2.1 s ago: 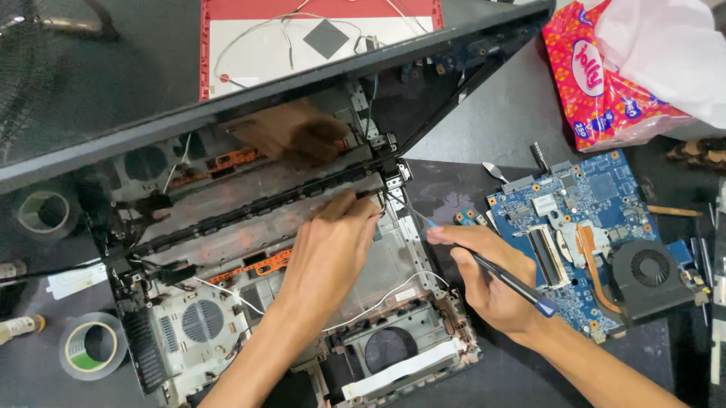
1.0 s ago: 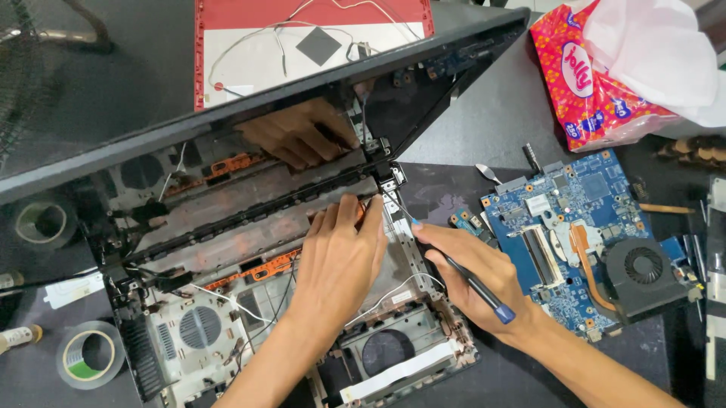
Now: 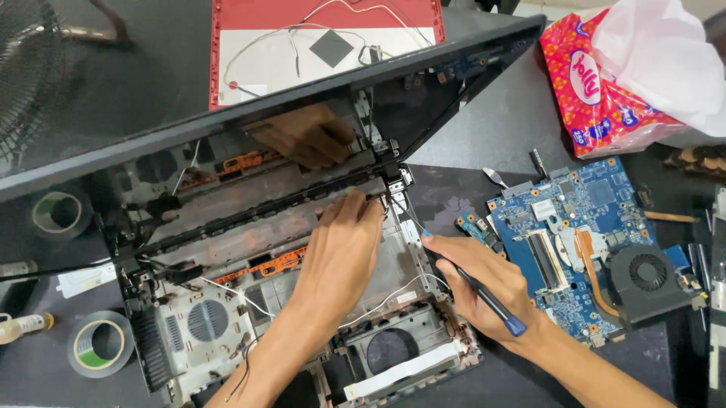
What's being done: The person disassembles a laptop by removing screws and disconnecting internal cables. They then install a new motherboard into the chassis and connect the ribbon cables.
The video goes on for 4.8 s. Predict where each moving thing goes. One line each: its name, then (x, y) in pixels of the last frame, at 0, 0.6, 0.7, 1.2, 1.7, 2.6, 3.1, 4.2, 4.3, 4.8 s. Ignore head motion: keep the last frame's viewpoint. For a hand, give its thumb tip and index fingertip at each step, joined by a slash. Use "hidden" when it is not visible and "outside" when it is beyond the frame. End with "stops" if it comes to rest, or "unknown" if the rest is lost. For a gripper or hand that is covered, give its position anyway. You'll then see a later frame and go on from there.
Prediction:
black and blue screwdriver: (463, 274) (461, 273) (463, 273) (477, 283) (468, 287) (460, 302) (474, 345) (375, 270) stops
left hand: (368, 227)/(370, 221) (368, 226)/(368, 210) (363, 226)/(366, 206) (347, 244)/(365, 218) (375, 283)/(381, 251) (319, 266)/(333, 233) (299, 285)/(313, 244) (283, 301)/(299, 262) (279, 302)/(297, 264) (297, 280)/(297, 270)
right hand: (441, 258)/(434, 240) (440, 257)/(432, 242) (440, 256)/(432, 240) (461, 272)/(450, 264) (454, 278)/(446, 276) (445, 293)/(441, 284) (464, 339)/(455, 332) (379, 281)/(340, 240) stops

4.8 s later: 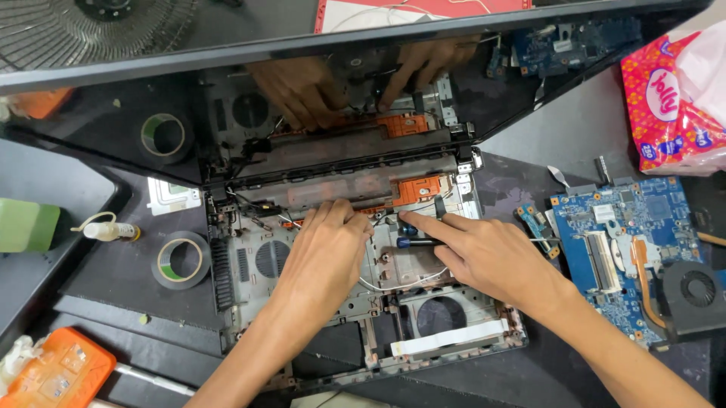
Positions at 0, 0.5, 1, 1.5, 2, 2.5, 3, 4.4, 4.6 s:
black and blue screwdriver: (433, 241) (432, 242) (429, 243) (428, 245) (442, 242) (512, 198) (541, 216) (432, 266) (432, 266)
small blue circuit board with black cable: (408, 230) (408, 231) (412, 228) (409, 230) (410, 230) (471, 186) (488, 194) stops
thin white wire: (372, 287) (372, 287) (372, 287) (372, 287) (372, 287) (372, 287) (372, 287) (307, 226) (299, 229)
left hand: (363, 237)/(363, 229) (357, 271)/(369, 249) (379, 257)/(378, 233) (353, 288)/(363, 258) (366, 337)/(375, 290) (399, 338)/(389, 294) (309, 275)/(305, 250) (234, 221)/(230, 205) (233, 223)/(230, 207)
right hand: (436, 253)/(403, 204) (436, 253)/(403, 205) (437, 253)/(405, 202) (435, 253)/(402, 202) (424, 252)/(410, 211) (485, 205)/(497, 184) (531, 220)/(542, 207) (274, 247)/(276, 231) (270, 242)/(270, 233)

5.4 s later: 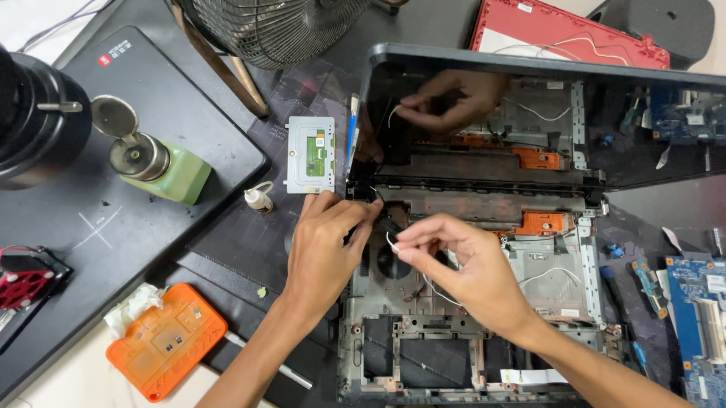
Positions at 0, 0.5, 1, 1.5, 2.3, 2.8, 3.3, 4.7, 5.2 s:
thin white wire: (394, 244) (420, 232) (421, 214) (439, 238) (400, 195) (383, 189) (380, 194) (381, 197) (389, 198)
left hand: (370, 220)/(375, 204) (372, 218)/(375, 199) (360, 235)/(366, 211) (359, 223)/(349, 210) (366, 212)/(356, 204) (365, 208)/(355, 201) (358, 200)/(351, 195) (346, 197)/(339, 189) (347, 197)/(342, 189)
right hand: (406, 258)/(399, 241) (426, 248)/(423, 226) (438, 236)/(426, 208) (425, 242)/(422, 216) (401, 207)/(403, 194) (387, 199)/(386, 187) (383, 208)/(383, 195) (374, 210)/(377, 196) (384, 212)/(386, 200)

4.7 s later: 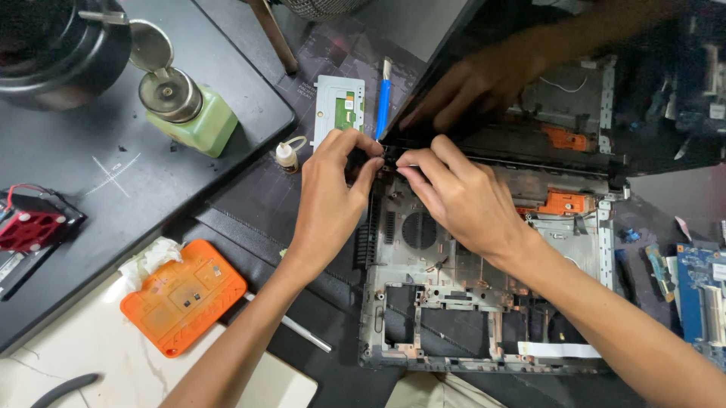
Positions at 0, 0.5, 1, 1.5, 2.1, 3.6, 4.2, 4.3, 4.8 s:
thin white wire: (406, 167) (413, 169) (408, 169) (410, 183) (488, 263) stops
silver craft knife: (290, 324) (290, 324) (290, 324) (290, 324) (290, 324) (270, 332) (273, 322) (283, 319) (307, 326)
left hand: (377, 160)/(371, 151) (378, 161)/(374, 152) (377, 166)/(379, 153) (379, 166)/(381, 155) (389, 179)/(387, 161) (341, 210)/(334, 193) (338, 212)/(331, 194) (341, 207)/(332, 191) (395, 227)/(391, 209)
right hand: (404, 176)/(409, 162) (413, 180)/(417, 167) (413, 182)/(418, 171) (418, 187)/(417, 176) (543, 221)/(535, 191) (303, 375)/(284, 347) (323, 378)/(305, 342) (335, 395)/(319, 362) (404, 353)/(401, 323)

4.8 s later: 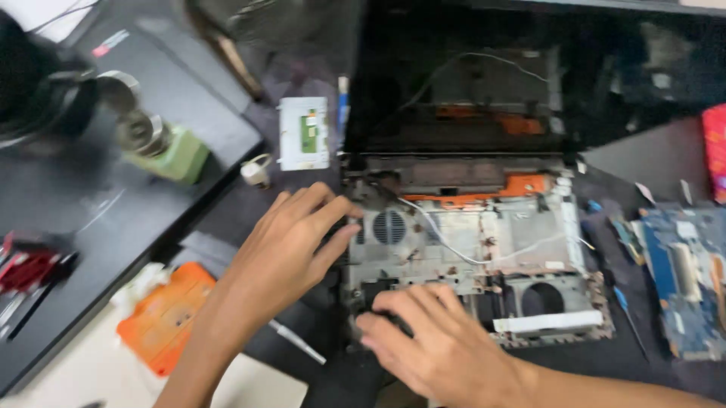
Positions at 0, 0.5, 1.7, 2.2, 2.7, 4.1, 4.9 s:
double-ended metal pry tool: hidden hidden outside (721, 226) (500, 192) (431, 178) (409, 188)
blue motherboard with cooling fan: (690, 278) (690, 278) outside (663, 257) stops
left hand: (352, 233)/(349, 217) (464, 306)/(476, 289) (517, 313)/(520, 295) (366, 177)/(359, 172) (360, 200)/(374, 176) (337, 186)/(327, 173) (332, 171)/(328, 162)
right hand: (374, 349)/(367, 321) (678, 313)/(681, 296) outside (680, 212)/(673, 200) (459, 185)/(441, 168) (405, 176)/(396, 168) (401, 185)/(383, 175)

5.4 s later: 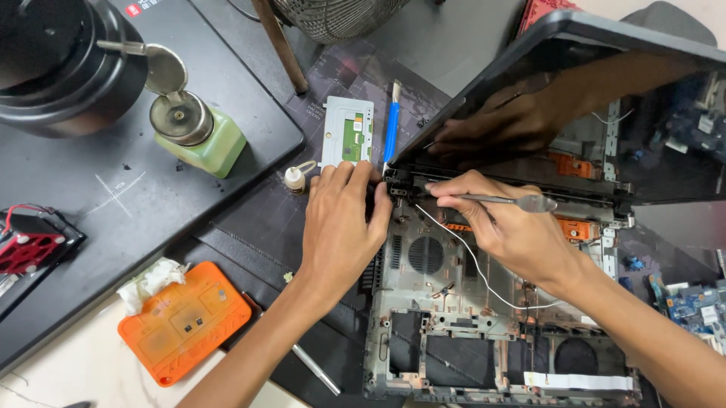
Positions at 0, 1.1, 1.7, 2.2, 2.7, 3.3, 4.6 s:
thin white wire: (492, 290) (492, 290) (492, 290) (492, 290) (492, 290) (480, 250) (464, 234)
double-ended metal pry tool: (482, 198) (487, 195) (467, 202) (531, 199) (566, 244) (528, 260) (484, 244)
left hand: (382, 189)/(373, 182) (385, 193)/(373, 186) (384, 192)/(372, 185) (405, 202)/(397, 190) (404, 198)/(410, 180) (400, 216)/(426, 200) (396, 215)/(412, 197)
right hand: (449, 202)/(441, 189) (452, 196)/(443, 187) (443, 203)/(436, 195) (494, 197)/(485, 188) (521, 233)/(516, 224) (499, 261)/(498, 252) (465, 251)/(475, 227)

